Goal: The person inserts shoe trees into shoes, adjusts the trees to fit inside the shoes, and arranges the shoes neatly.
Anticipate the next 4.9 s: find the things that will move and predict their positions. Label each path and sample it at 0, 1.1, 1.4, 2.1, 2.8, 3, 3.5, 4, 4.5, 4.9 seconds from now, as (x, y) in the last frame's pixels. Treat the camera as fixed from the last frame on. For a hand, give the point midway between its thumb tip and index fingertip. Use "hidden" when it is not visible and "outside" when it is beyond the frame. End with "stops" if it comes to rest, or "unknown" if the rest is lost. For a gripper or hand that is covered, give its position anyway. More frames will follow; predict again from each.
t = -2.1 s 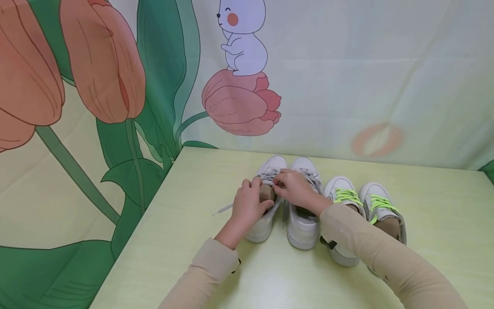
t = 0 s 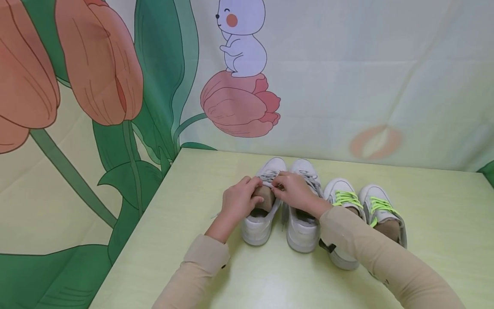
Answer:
left hand: (256, 188) (254, 187) (256, 180) (258, 180) (247, 181) (247, 182) (247, 182) (248, 186) (254, 191) (254, 191)

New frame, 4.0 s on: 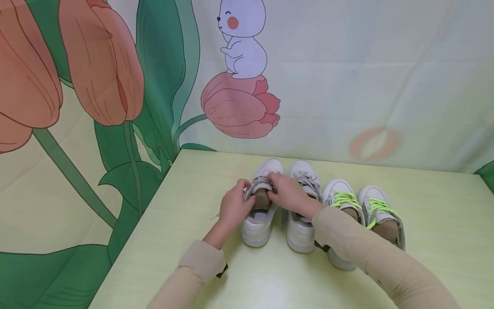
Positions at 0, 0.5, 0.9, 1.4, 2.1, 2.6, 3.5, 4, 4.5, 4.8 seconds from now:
right hand: (260, 184) (261, 184) (261, 185) (259, 185) (259, 186) (260, 186) (260, 186) (263, 183) (290, 176) (298, 183)

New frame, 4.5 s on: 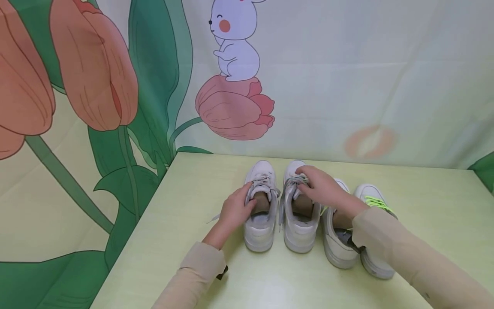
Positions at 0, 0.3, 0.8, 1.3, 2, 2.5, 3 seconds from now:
right hand: (286, 176) (294, 183) (296, 189) (296, 193) (347, 191) (347, 201) (346, 201)

